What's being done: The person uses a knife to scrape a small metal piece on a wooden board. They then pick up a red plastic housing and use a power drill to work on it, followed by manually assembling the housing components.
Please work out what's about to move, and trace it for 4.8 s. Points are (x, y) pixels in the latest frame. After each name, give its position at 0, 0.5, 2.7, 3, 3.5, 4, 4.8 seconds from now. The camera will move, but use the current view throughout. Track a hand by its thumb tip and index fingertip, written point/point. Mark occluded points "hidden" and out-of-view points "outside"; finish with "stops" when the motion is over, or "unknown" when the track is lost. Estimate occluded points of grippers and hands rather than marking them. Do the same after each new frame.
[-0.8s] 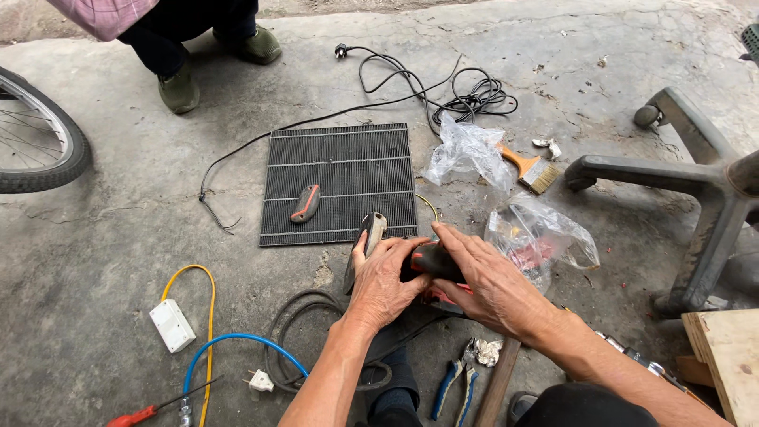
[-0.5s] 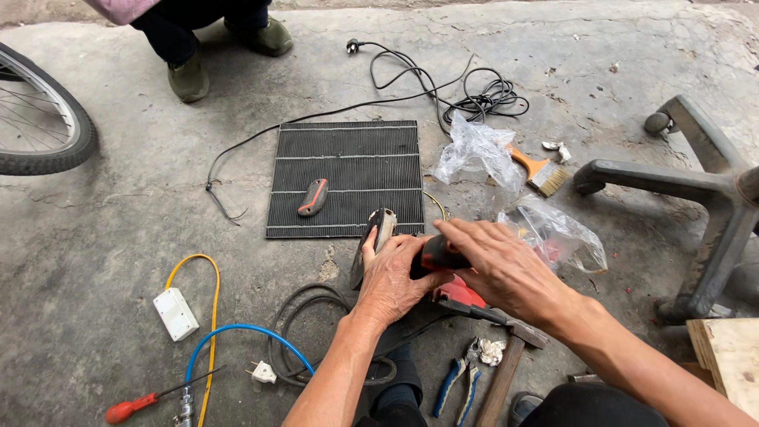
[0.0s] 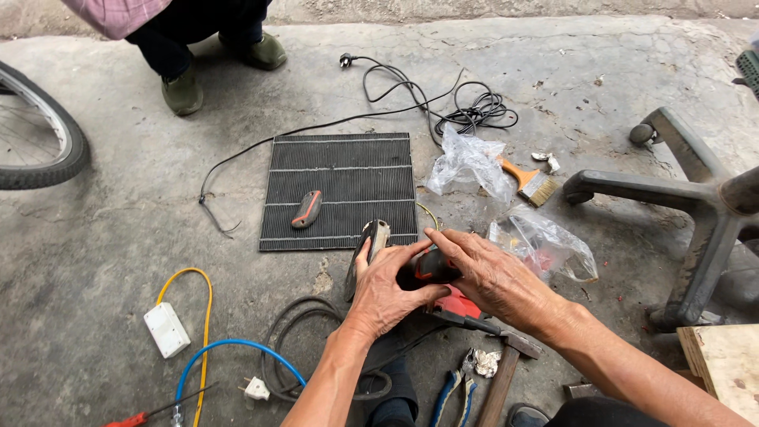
red electric router tool: (434, 294) (443, 290) (462, 273) (436, 277) (447, 275) (432, 282) (428, 258)
dark handle cover with red interior: (432, 264) (441, 266) (558, 307) stops
yellow cordless drill: (668, 382) (668, 382) (679, 399) (652, 374) stops
clear plastic bag with red parts: (543, 247) (543, 247) (543, 247) (543, 247) (528, 256) (548, 258) (548, 258)
left hand: (449, 289)/(434, 241) (440, 285)/(439, 250) (434, 251)/(434, 249) (408, 263)/(415, 252) (453, 279)/(435, 248) (425, 263)/(419, 229) (308, 210)/(300, 214)
right hand: (455, 283)/(427, 232) (459, 284)/(453, 246) (643, 412)/(643, 398) (618, 298)/(617, 279) (571, 249)/(563, 247) (435, 310)/(434, 249) (440, 273)/(435, 228)

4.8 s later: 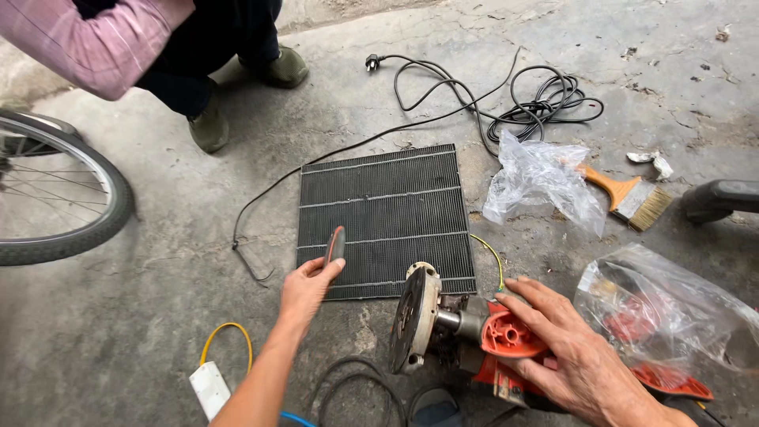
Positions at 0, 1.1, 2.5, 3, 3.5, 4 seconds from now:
red electric router tool: (492, 338) (516, 399) (537, 395) (524, 393) (518, 391) (530, 395)
grey handle cover with red stripe: (336, 247) (541, 361) (549, 354) (546, 336) (531, 332) (533, 346)
left hand: (340, 263)/(333, 262) (532, 398)/(534, 344) (523, 377)/(529, 322) (525, 390)/(508, 328) (533, 397)/(499, 320) (524, 378)/(505, 321)
right hand: (510, 357)/(499, 298) (531, 376)/(556, 301) (563, 394)/(574, 319) (533, 364)/(537, 298) (558, 314)/(563, 328) (572, 321)/(556, 329)

